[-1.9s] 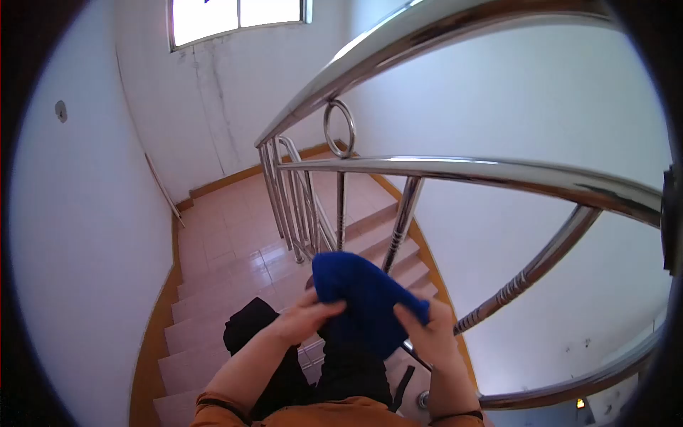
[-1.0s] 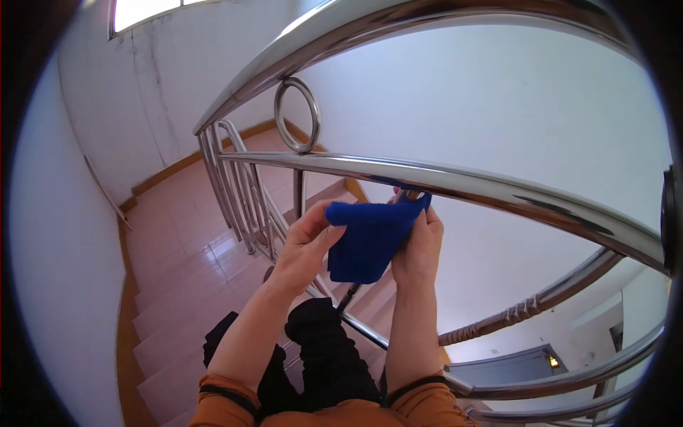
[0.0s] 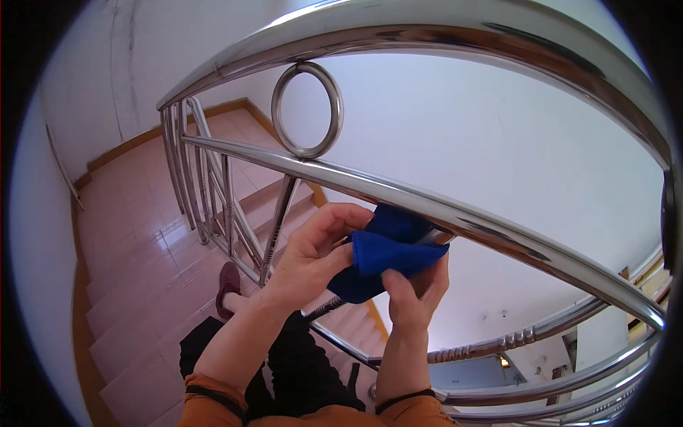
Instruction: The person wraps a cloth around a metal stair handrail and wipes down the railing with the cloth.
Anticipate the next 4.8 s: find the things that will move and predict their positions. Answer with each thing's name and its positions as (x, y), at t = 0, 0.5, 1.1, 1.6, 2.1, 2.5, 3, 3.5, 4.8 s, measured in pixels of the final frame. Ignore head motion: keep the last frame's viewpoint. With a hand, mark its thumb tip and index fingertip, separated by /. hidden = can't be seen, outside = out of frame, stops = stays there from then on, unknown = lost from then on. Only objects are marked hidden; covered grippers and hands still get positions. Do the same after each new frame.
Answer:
blue cleaning cloth: (386, 254) (380, 259) (385, 253) (384, 258) (356, 276) (349, 283) (350, 283) (360, 275) (335, 297)
left hand: (361, 244)/(369, 212) (359, 259)/(369, 223) (366, 252)/(377, 232) (367, 271)/(369, 233) (340, 286)/(341, 263) (325, 287)/(332, 270) (323, 286)/(334, 271) (344, 286)/(348, 263) (322, 290)/(324, 279)
right hand: (390, 269)/(418, 225) (404, 234)/(414, 221) (392, 250)/(419, 224) (397, 247)/(409, 228) (360, 270)/(374, 255) (337, 307)/(347, 285) (360, 294)/(368, 274) (367, 291)/(384, 264) (323, 318)/(332, 290)

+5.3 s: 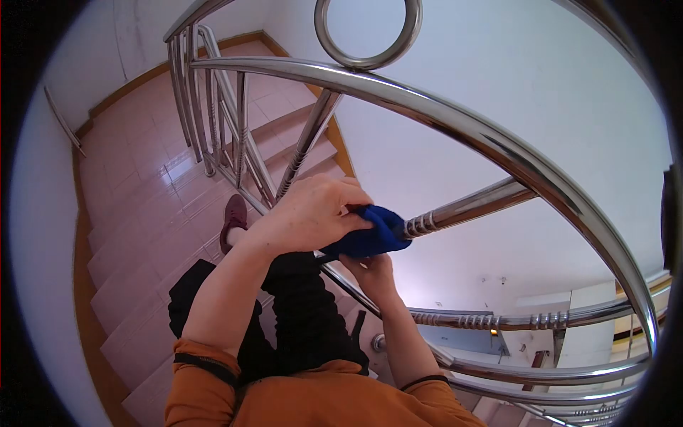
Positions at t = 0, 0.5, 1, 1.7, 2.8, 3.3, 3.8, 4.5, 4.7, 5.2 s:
blue cleaning cloth: (372, 234) (413, 220) (363, 236) (426, 221) (405, 220) (365, 236) (367, 235) (431, 223) (429, 223) (431, 215)
left hand: (362, 224)/(369, 207) (392, 215)/(396, 193) (353, 225)/(356, 212) (401, 235)/(406, 207) (377, 217)/(388, 197) (356, 222)/(356, 212) (357, 219)/(357, 211) (398, 223)/(412, 197) (395, 222)/(412, 194) (391, 220)/(408, 193)
right hand: (342, 258)/(350, 237) (368, 251)/(373, 231) (331, 261)/(342, 237) (377, 246)/(392, 214) (395, 229)/(410, 203) (336, 266)/(351, 238) (333, 257)/(349, 234) (380, 247)/(397, 221) (393, 249)/(420, 209) (420, 226)/(432, 204)

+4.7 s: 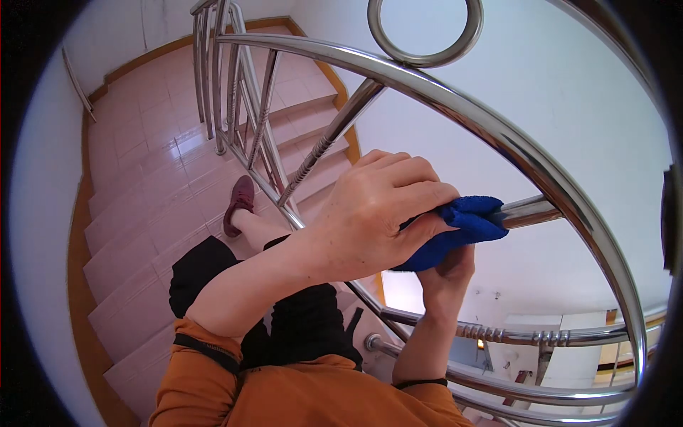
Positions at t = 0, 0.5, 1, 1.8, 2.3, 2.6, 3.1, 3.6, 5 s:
blue cleaning cloth: (457, 227) (459, 219) (413, 227) (366, 239) (429, 223) (458, 222) (441, 221) (398, 225) (423, 227)
left hand: (427, 221)/(450, 195) (423, 219)/(444, 195) (401, 209)/(407, 195) (367, 224)/(364, 216) (418, 211)/(425, 187) (440, 220)/(448, 193) (428, 213)/(436, 188) (399, 213)/(403, 199) (405, 213)/(417, 194)
right hand: (414, 249)/(445, 213) (444, 229)/(457, 209) (383, 233)/(402, 212) (332, 257)/(355, 231) (377, 247)/(394, 226) (422, 249)/(459, 211) (452, 229)/(467, 208) (399, 237)/(423, 214) (376, 249)/(392, 223)

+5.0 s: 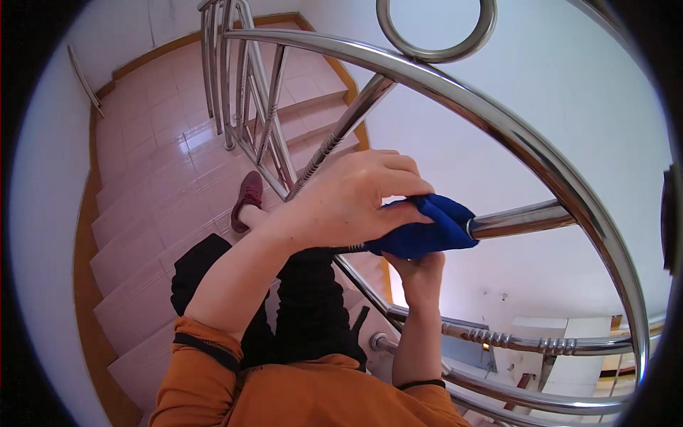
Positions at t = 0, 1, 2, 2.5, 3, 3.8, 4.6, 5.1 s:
blue cleaning cloth: (432, 228) (451, 225) (394, 231) (388, 233) (440, 228) (434, 226) (373, 236) (382, 237)
left hand: (414, 215)/(426, 195) (423, 218)/(441, 197) (392, 214)/(398, 203) (388, 216)/(393, 206) (426, 217)/(431, 203) (419, 217)/(432, 195) (375, 217)/(375, 211) (386, 220)/(389, 210)
right hand: (384, 249)/(400, 223) (448, 235)/(460, 214) (366, 240)/(385, 219) (350, 249)/(367, 231) (385, 246)/(402, 225) (437, 238)/(470, 214) (344, 253)/(361, 233) (351, 246)/(369, 231)

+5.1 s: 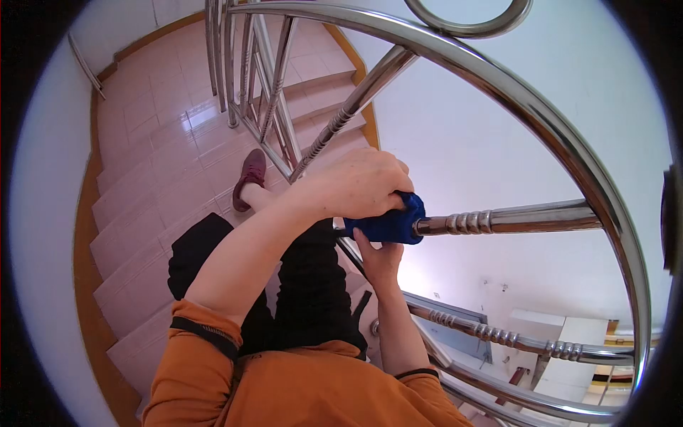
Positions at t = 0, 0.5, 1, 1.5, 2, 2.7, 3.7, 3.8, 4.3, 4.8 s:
blue cleaning cloth: (391, 222) (461, 216) (486, 216) (431, 215) (381, 219) (379, 219) (507, 222) (505, 221) (505, 223) (493, 214)
left hand: (397, 204)/(401, 194) (445, 202)/(458, 178) (457, 206)/(473, 184) (431, 195)/(442, 178) (391, 199)/(392, 192) (391, 201)/(395, 192) (490, 223)/(508, 191) (490, 224)/(509, 193) (494, 221)/(507, 194) (478, 205)/(494, 179)
right hand: (357, 230)/(376, 215) (402, 233)/(422, 213) (496, 222)/(515, 200) (439, 218)/(475, 199) (361, 238)/(375, 219) (347, 232)/(364, 223) (458, 225)/(481, 196) (457, 229)/(482, 200) (479, 265)/(495, 204) (478, 226)/(506, 207)

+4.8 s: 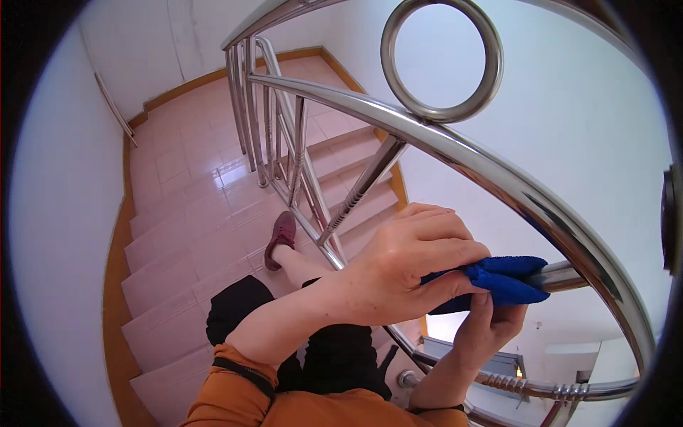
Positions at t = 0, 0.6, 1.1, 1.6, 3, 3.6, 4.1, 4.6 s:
blue cleaning cloth: (489, 283) (425, 280) (406, 287) (402, 290) (405, 289) (401, 288) stops
left hand: (467, 282)/(482, 257) (424, 267)/(433, 254) (404, 279)/(414, 268) (395, 288)/(407, 276) (396, 293)/(412, 271) (399, 287)/(408, 275) (393, 284)/(408, 273) (392, 281)/(407, 270)
right hand: (479, 292)/(508, 269) (402, 290)/(423, 266) (401, 303)/(420, 282) (417, 305)/(426, 290) (414, 303)/(422, 286) (416, 303)/(423, 283) (414, 304)/(420, 290) (400, 305)/(412, 284)

